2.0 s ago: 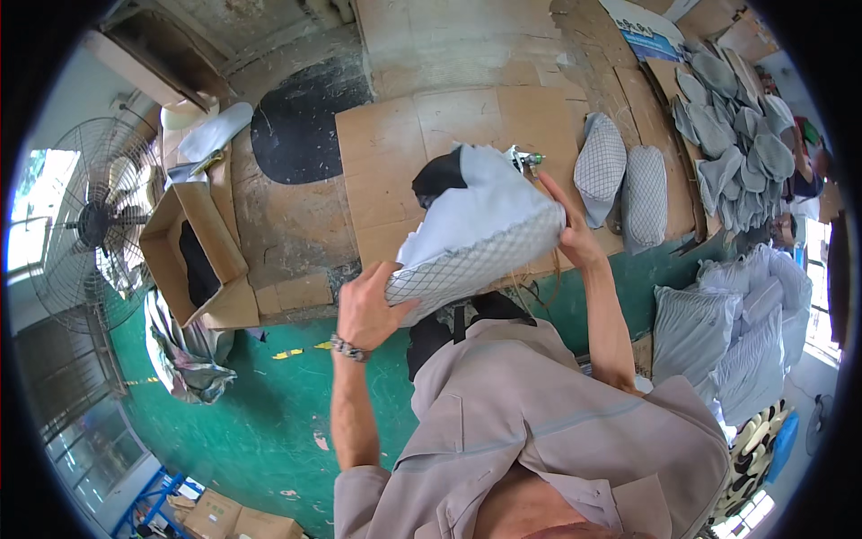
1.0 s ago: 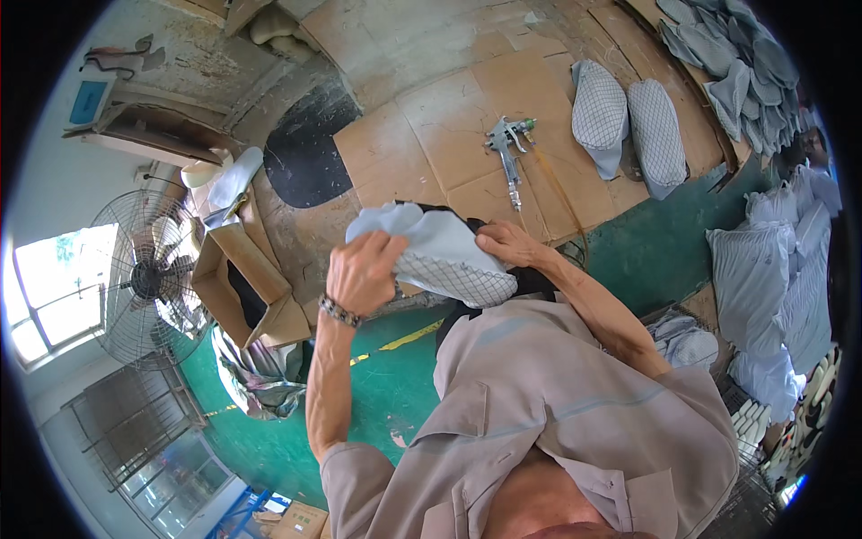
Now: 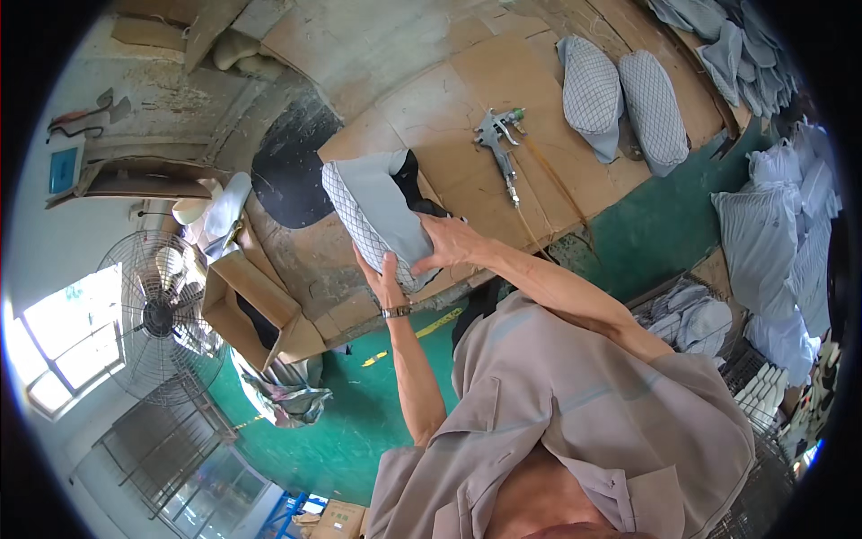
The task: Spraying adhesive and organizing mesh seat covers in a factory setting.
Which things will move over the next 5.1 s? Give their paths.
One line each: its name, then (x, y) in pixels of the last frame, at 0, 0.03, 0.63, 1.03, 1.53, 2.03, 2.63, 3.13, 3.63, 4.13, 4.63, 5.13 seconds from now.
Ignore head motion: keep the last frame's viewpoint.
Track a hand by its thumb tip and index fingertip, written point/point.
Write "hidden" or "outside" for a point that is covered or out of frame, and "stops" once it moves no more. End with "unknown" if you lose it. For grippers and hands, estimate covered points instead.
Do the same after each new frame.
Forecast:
stack of grey mesh seat covers: (379, 218) (378, 219) (408, 203) (408, 203) (420, 196) (445, 175) (452, 168) (442, 172) (424, 191) stops
left hand: (390, 254)/(356, 240) (388, 255)/(355, 241) (428, 216)/(381, 208) (388, 207)/(400, 205) (408, 204)/(393, 203) (436, 182)/(400, 190) (446, 186)/(406, 195) (439, 220)/(423, 234) (447, 218)/(395, 215) (447, 220)/(400, 223) (444, 225)/(399, 222) (440, 228)/(395, 226)
right hand: (418, 274)/(411, 221) (414, 274)/(411, 221) (453, 228)/(454, 229) (454, 228)/(462, 234) (450, 186)/(436, 197) (476, 167)/(464, 171) (479, 190)/(476, 179) (464, 193)/(462, 191) (438, 187)/(450, 142) (401, 200)/(390, 164) (498, 162)/(501, 150) (632, 145)/(668, 117)

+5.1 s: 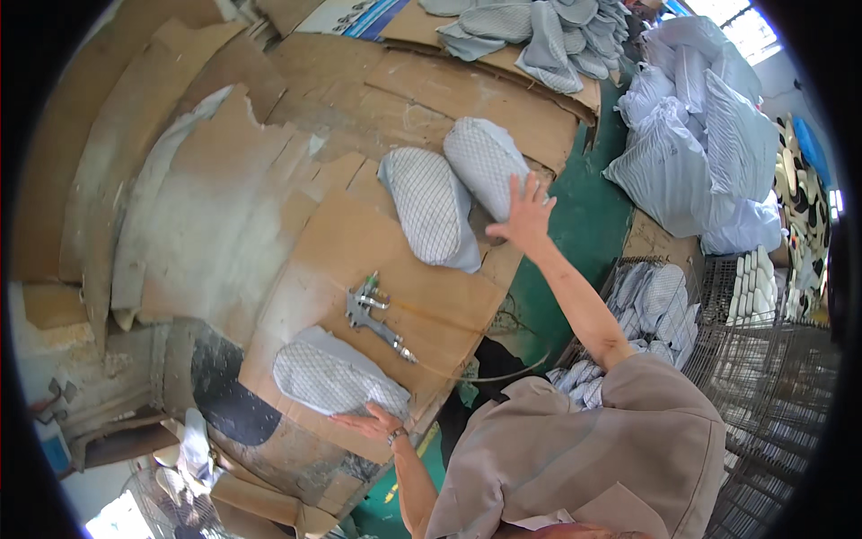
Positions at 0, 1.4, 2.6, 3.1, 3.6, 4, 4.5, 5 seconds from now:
grey mesh seat cover: (489, 167) (617, 245) (562, 269) stops
metal spray gun with hose: (368, 311) (368, 311) (368, 311) (401, 306) (509, 447) (503, 536) outside outside
left hand: (368, 400)/(332, 415) (350, 403)/(322, 414) (371, 399)/(334, 412) (370, 396)/(332, 409) (399, 404)/(372, 389) unknown
right hand: (499, 224)/(520, 174) (626, 270)/(646, 275) (385, 332)/(382, 293) (419, 322)/(413, 298) (522, 456)/(516, 443) (524, 537)/(500, 515) outside outside

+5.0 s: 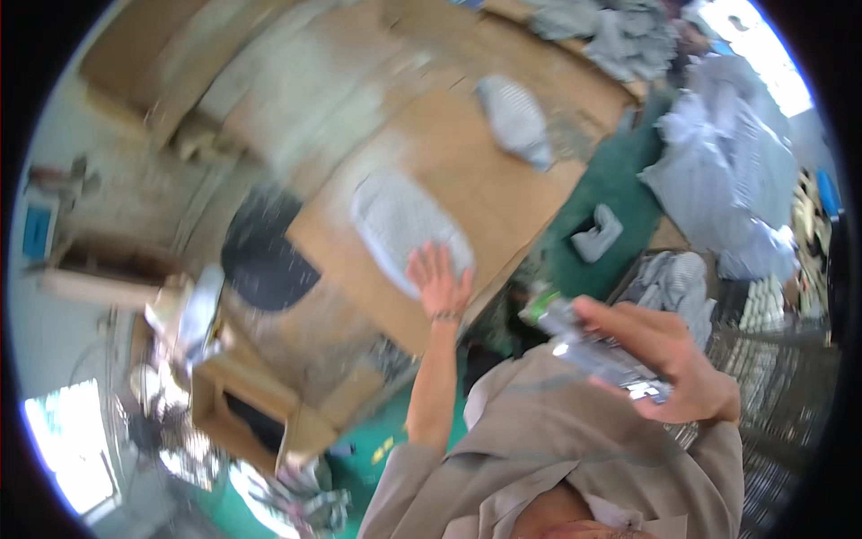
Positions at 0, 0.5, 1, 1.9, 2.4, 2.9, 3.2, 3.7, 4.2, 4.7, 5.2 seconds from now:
metal spray gun with hose: (591, 348) (591, 356) (636, 341) (676, 325) (676, 333) (684, 334) (684, 319) (674, 334) (665, 314) (671, 250) (674, 244)
left hand: (468, 272)/(442, 246) (465, 274)/(440, 250) (464, 302)/(436, 281) (458, 398)/(456, 396) (463, 383)/(461, 382) (438, 333)/(440, 334) (430, 302)/(425, 313) (430, 304)/(432, 309) (426, 310)/(427, 317) (428, 313)/(430, 320) (416, 303)/(421, 308)
right hand: (616, 379)/(589, 295) (607, 380)/(596, 303) (638, 381)/(632, 314) (681, 346)/(672, 298) (685, 352)/(669, 309) (695, 355)/(678, 314) (688, 328)/(680, 286) (693, 358)/(672, 321) (675, 339)/(661, 289) (681, 271)/(656, 223) (682, 276)/(661, 226)

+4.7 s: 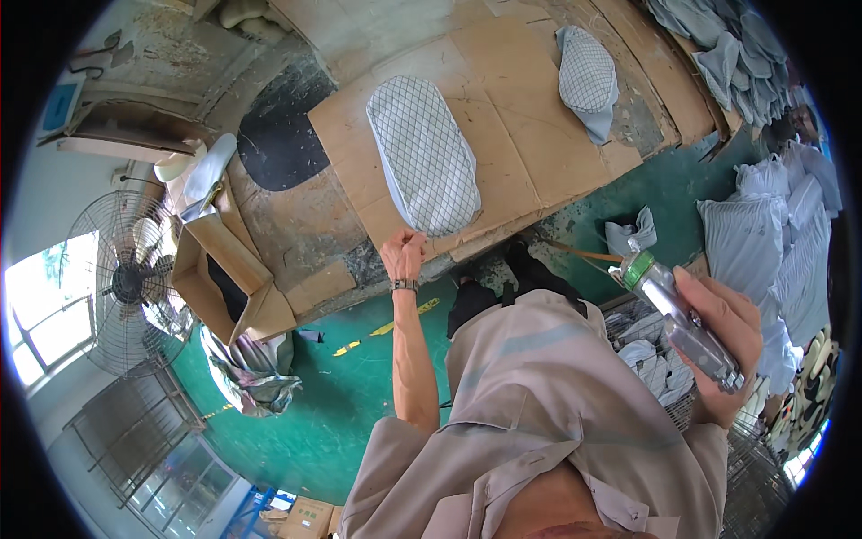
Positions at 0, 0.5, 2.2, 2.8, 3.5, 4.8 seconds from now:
grey mesh seat cover: (423, 155) (424, 151) outside (636, 79) stops
metal spray gun with hose: (677, 317) (684, 311) (666, 270) (677, 238) (583, 334) (595, 415)
left hand: (419, 233)/(419, 240) (403, 219)/(407, 226) outside (472, 148)/(451, 119) (472, 194)/(447, 161) (429, 280)/(424, 264)
right hand: (675, 346)/(680, 272) (674, 350)/(686, 277) (659, 297)/(678, 251) (679, 266)/(681, 209) (574, 369)/(590, 289) (583, 443)/(604, 389)

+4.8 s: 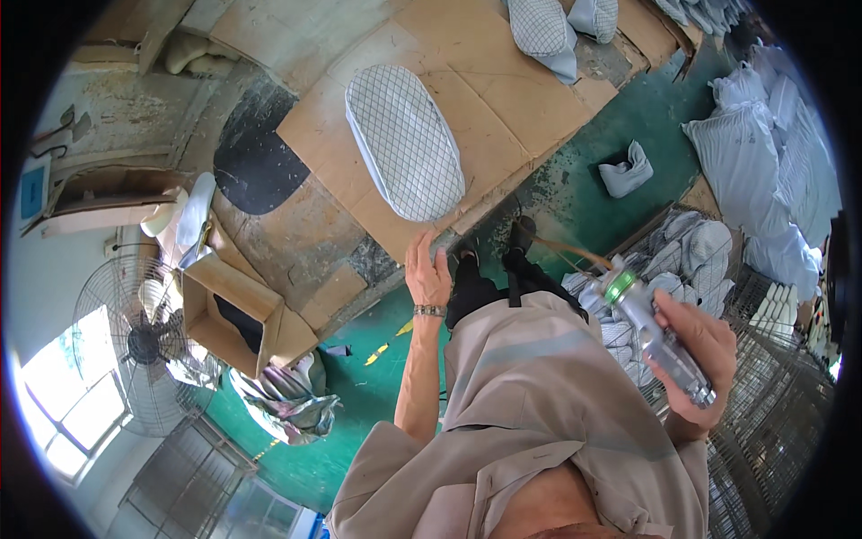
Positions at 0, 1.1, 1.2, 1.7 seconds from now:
metal spray gun with hose: (653, 333) (695, 336) (697, 334) (707, 328)
left hand: (439, 251)/(430, 235) (419, 265)/(419, 260) (412, 258)/(412, 253) (401, 209)/(400, 214)
right hand: (648, 370)/(656, 301) (697, 366)/(693, 311) (698, 366)/(694, 312) (712, 355)/(708, 303)

